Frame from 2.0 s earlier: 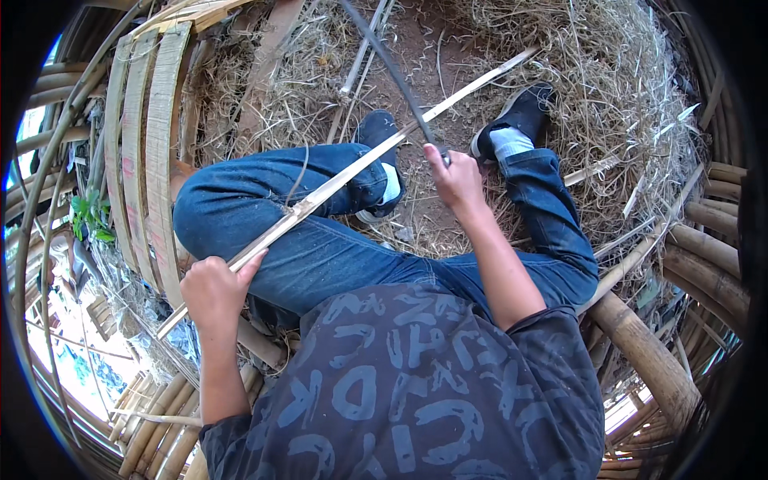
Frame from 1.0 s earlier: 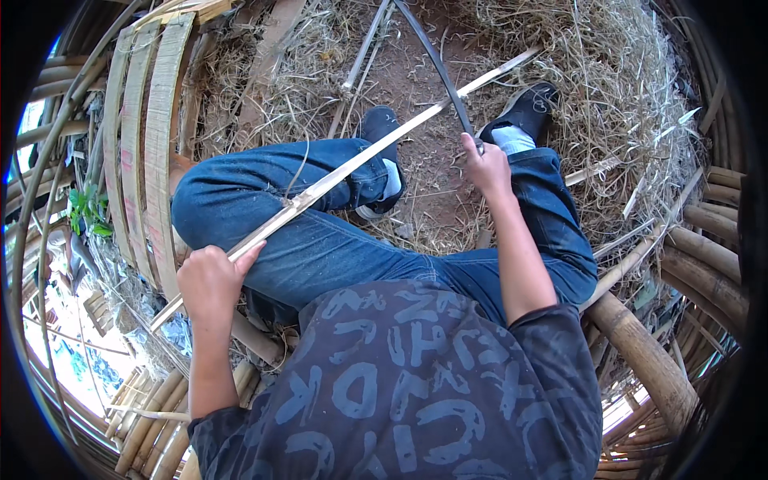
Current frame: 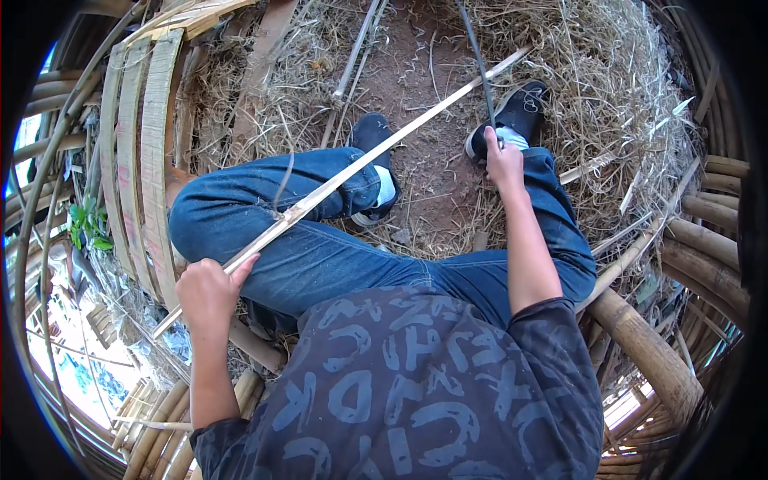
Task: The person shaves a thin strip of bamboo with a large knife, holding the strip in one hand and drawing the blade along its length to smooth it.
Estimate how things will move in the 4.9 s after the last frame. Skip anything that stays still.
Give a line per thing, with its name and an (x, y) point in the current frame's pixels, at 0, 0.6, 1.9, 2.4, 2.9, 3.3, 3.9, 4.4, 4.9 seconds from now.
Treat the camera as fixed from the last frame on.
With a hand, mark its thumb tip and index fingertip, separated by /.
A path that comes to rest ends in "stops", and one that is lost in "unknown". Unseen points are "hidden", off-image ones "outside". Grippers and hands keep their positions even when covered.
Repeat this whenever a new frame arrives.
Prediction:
large machete knife: (479, 58) (505, 74) (418, 73) (437, 95) (339, 150) (320, 147) (349, 109) (336, 118) (436, 68)
thin bamboo strip: (349, 172) (345, 165) (347, 196) (310, 182) (328, 174) (349, 178) (372, 152) (383, 152) (387, 145)
left hand: (252, 259)/(211, 284) (249, 258)/(210, 282) (251, 299)/(218, 321) (227, 257)/(209, 280) (241, 284)/(235, 295) (285, 256)/(279, 263) (310, 219)/(302, 232) (318, 223)/(304, 236) (318, 226)/(304, 239)
right hand: (479, 129)/(487, 154) (506, 131)/(515, 156) (462, 135)/(482, 157) (445, 174)/(448, 203) (380, 236)/(405, 249) (377, 220)/(405, 226) (406, 156)/(435, 167) (402, 161)/(436, 167) (468, 129)/(483, 152)

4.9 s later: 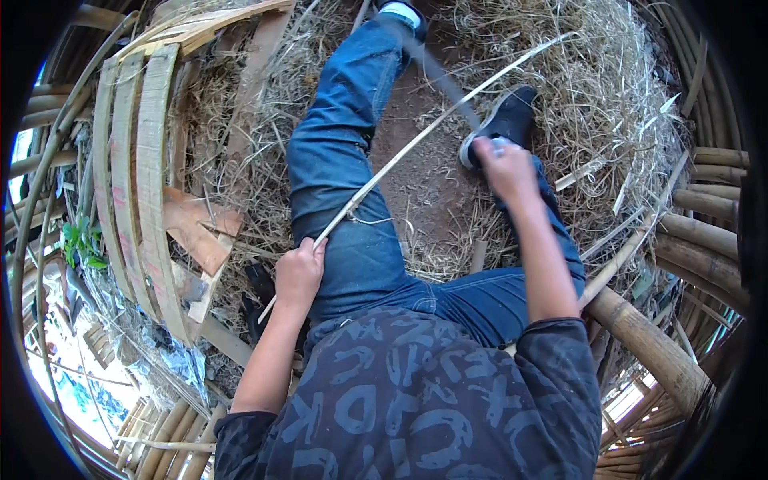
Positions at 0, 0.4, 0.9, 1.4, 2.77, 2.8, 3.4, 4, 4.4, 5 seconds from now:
large machete knife: (444, 82) (425, 91) (408, 99) (346, 134) (424, 67) (402, 79) (389, 108) (405, 101) (455, 58) (482, 75)
thin bamboo strip: (395, 158) (392, 160) (396, 153) (396, 151) (408, 131) (406, 132) (407, 124) (412, 122) (418, 113) (422, 115)
left hand: (326, 241)/(312, 254) (325, 239)/(311, 252) (322, 240)/(309, 254) (320, 239)/(308, 253) (319, 236)/(309, 250) (319, 237)/(308, 251) (314, 237)/(305, 250) (312, 240)/(303, 255) (307, 241)/(299, 256) (303, 243)/(294, 259)
right hand: (476, 143)/(489, 165) (470, 146)/(494, 155) (469, 146)/(490, 155) (418, 168)/(449, 171) (475, 125)/(493, 143) (456, 135)/(477, 147) (453, 140)/(479, 145) (475, 130)/(497, 135) (503, 110)/(525, 120) (524, 131)/(542, 149)

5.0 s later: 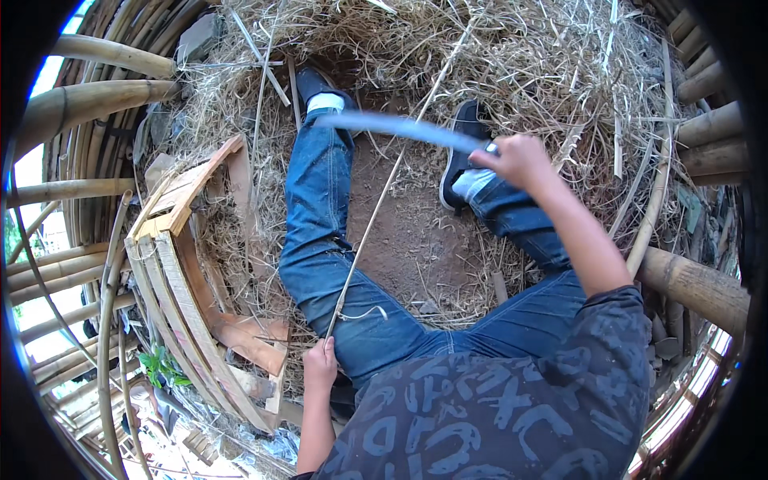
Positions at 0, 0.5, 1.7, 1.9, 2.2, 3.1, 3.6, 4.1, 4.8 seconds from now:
large machete knife: (408, 128) (335, 244) (388, 139) (342, 226) (408, 105) (340, 216) (318, 248) (329, 258) (333, 245)
thin bamboo strip: (386, 188) (386, 202) (386, 219) (385, 214) (389, 206) (384, 203) (382, 211) (379, 224) (373, 222)
left hand: (330, 338)/(329, 351) (337, 352)/(337, 366) (350, 342)/(347, 354) (346, 348)/(345, 359) (348, 343)/(346, 355) (340, 341)/(339, 355) (345, 336)/(343, 351) stops
right hand: (472, 159)/(505, 159) (395, 256)/(430, 244) (439, 175)/(474, 173) (407, 222)/(438, 204) (451, 145)/(483, 155) (401, 246)/(435, 236) (373, 277)/(411, 268) (387, 259)/(421, 242) (393, 265)/(425, 248)

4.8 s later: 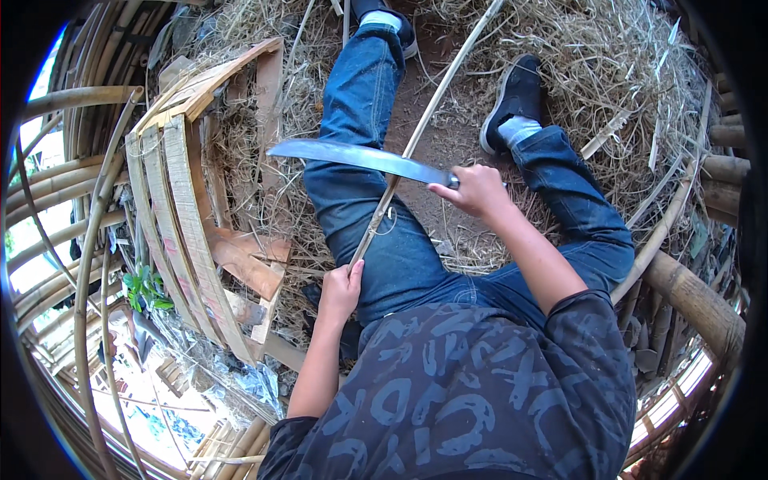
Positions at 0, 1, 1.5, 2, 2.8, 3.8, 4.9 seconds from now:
large machete knife: (366, 158) (367, 149) (450, 47) (347, 158) (462, 52) (481, 148) (268, 329)
thin bamboo strip: (412, 144) (413, 146) (412, 148) (409, 151) (417, 140) (403, 201) (433, 209)
left hand: (361, 261)/(356, 276) (361, 262)/(357, 275) (357, 264)/(354, 277) (358, 265)/(354, 280) (357, 265)/(352, 278) (351, 296)/(348, 305) (352, 324)/(354, 330)
right hand: (429, 190)/(461, 182) (435, 176)/(471, 170) (483, 103)/(509, 121) (411, 176)/(446, 173) (501, 104)/(527, 121) (470, 234)/(478, 256) (381, 385)/(409, 368)

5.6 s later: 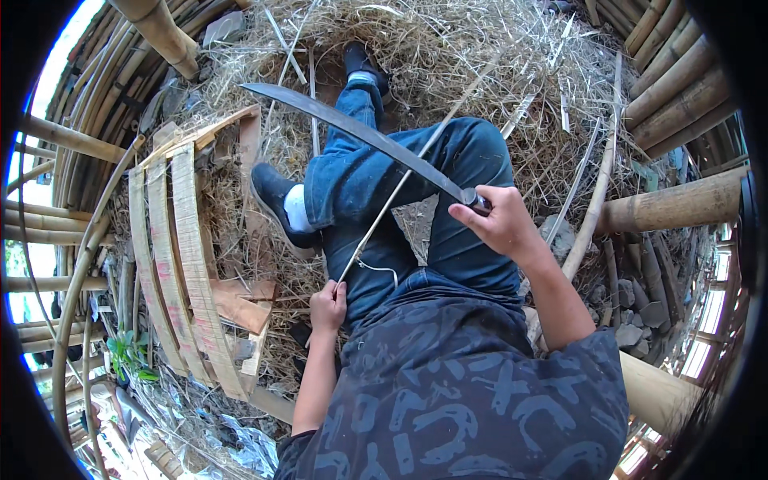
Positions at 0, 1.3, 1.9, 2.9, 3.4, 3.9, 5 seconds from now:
large machete knife: (374, 138) (378, 156) (420, 117) (395, 175) (343, 221) (382, 234) (407, 207)
thin bamboo strip: (404, 178) (423, 188) (428, 178) (418, 208) (402, 239) (415, 259) (412, 256)
left hand: (343, 282)/(337, 294) (350, 282)/(338, 304) (351, 280)/(339, 300) (350, 319)/(342, 335) (348, 340)/(339, 353) (370, 355)/(361, 367) (370, 361)/(362, 376)
right hand: (450, 211)/(478, 216) (432, 183)/(463, 187) (474, 147)/(505, 152) (457, 204)/(486, 212) (416, 245)/(452, 245) (457, 239)/(494, 227) (473, 220)/(507, 213)

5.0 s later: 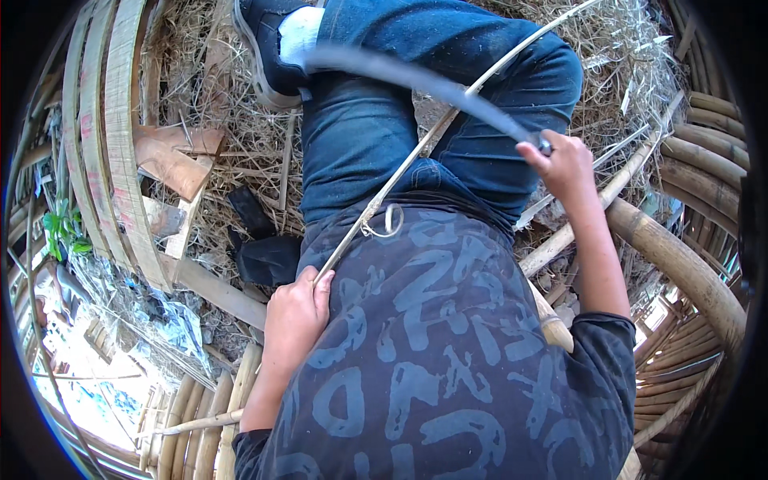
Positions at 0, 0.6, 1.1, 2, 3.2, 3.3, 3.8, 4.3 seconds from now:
large machete knife: (432, 84) (400, 76) (358, 141) (485, 49) (375, 99) (395, 92) (527, 63) (523, 53)
thin bamboo strip: (419, 148) (413, 139) (407, 148) (419, 141) (398, 152) (398, 153) (393, 105) (365, 117)
left hand: (328, 273)/(313, 287) (325, 268)/(313, 282) (323, 266)/(312, 278) (326, 264)/(312, 277) (324, 271)/(313, 284) (320, 273)/(311, 286) (274, 193)/(273, 205) (252, 204)/(240, 209)
right hand: (514, 140)/(546, 151) (481, 136)/(516, 144) (451, 162)/(494, 157) (524, 119)/(549, 143) (474, 148)/(502, 154) (489, 142)/(512, 151) (539, 111)/(550, 135) (537, 109)/(548, 129)

